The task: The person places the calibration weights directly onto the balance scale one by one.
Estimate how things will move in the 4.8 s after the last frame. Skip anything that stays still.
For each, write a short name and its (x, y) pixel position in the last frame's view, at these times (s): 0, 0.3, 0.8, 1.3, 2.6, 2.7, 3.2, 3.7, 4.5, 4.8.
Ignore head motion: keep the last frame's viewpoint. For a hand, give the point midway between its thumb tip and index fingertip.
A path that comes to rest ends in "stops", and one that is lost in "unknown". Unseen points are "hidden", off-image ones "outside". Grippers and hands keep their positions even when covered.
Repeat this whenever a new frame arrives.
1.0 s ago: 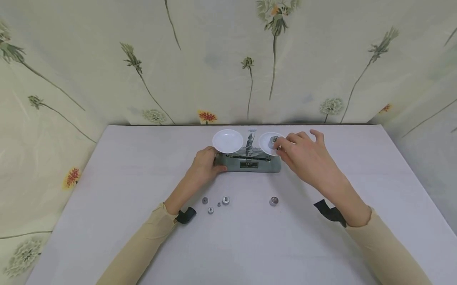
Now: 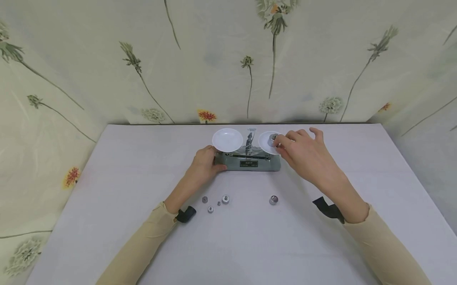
right hand: (285, 148) (285, 148) (285, 151) (286, 159) (279, 177) (278, 179) (276, 185) (276, 191) stops

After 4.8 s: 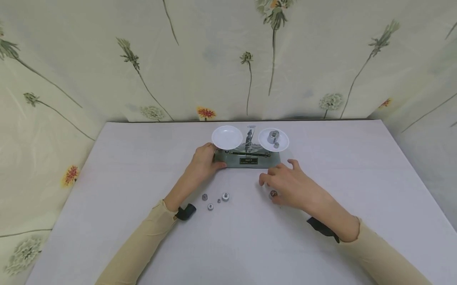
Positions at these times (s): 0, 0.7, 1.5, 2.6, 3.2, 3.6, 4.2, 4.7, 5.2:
medium steel calibration weight: (273, 194) (272, 189) (270, 185) (273, 171) (275, 164) (275, 161) (273, 155) (274, 151) (274, 148)
right hand: (276, 191) (276, 191) (277, 187) (281, 174) (283, 166) (284, 163) (284, 156) (282, 154) (281, 150)

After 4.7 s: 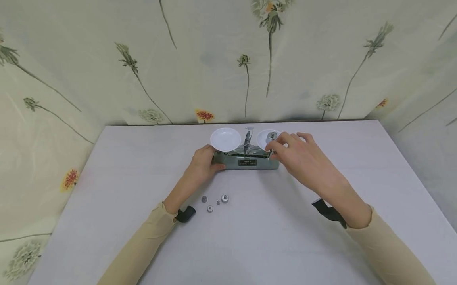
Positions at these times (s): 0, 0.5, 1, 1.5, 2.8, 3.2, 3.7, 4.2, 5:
medium steel calibration weight: (271, 152) (272, 150) (271, 147) (270, 146) (272, 144) stops
right hand: (280, 155) (279, 151) (278, 149) (278, 148) (279, 146) (280, 146) (282, 143) (284, 143) (285, 148)

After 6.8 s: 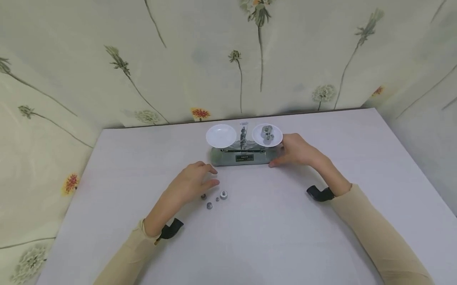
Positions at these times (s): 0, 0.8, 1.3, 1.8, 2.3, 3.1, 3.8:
small dark steel calibration weight: (203, 196) (203, 194) (203, 193) (203, 192) (205, 189) (211, 175) (215, 165)
left hand: (227, 176) (218, 191) (215, 195) (215, 195) (217, 193) (223, 177) (227, 167)

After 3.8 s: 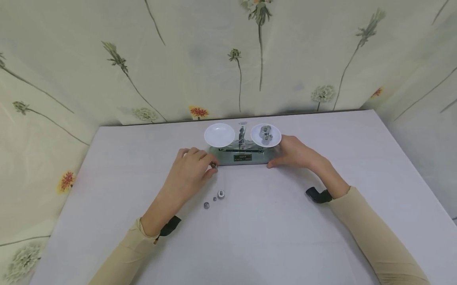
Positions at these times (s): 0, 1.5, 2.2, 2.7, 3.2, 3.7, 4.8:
small dark steel calibration weight: (213, 165) (215, 143) (216, 137) stops
left hand: (225, 166) (227, 144) (228, 139) (227, 139) (227, 138) (228, 142) (233, 151)

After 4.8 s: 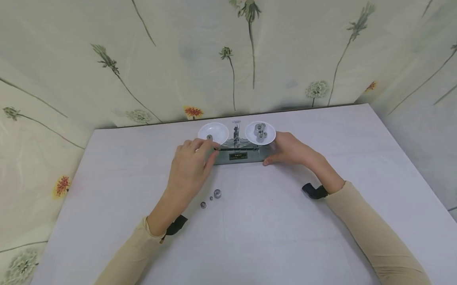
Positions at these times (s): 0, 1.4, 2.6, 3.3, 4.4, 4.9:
medium shiny calibration weight: (217, 193) (217, 193) (217, 193) (218, 192) (221, 181) (221, 169)
left hand: (227, 150) (233, 170) (232, 189) (229, 194) (231, 182) (232, 170)

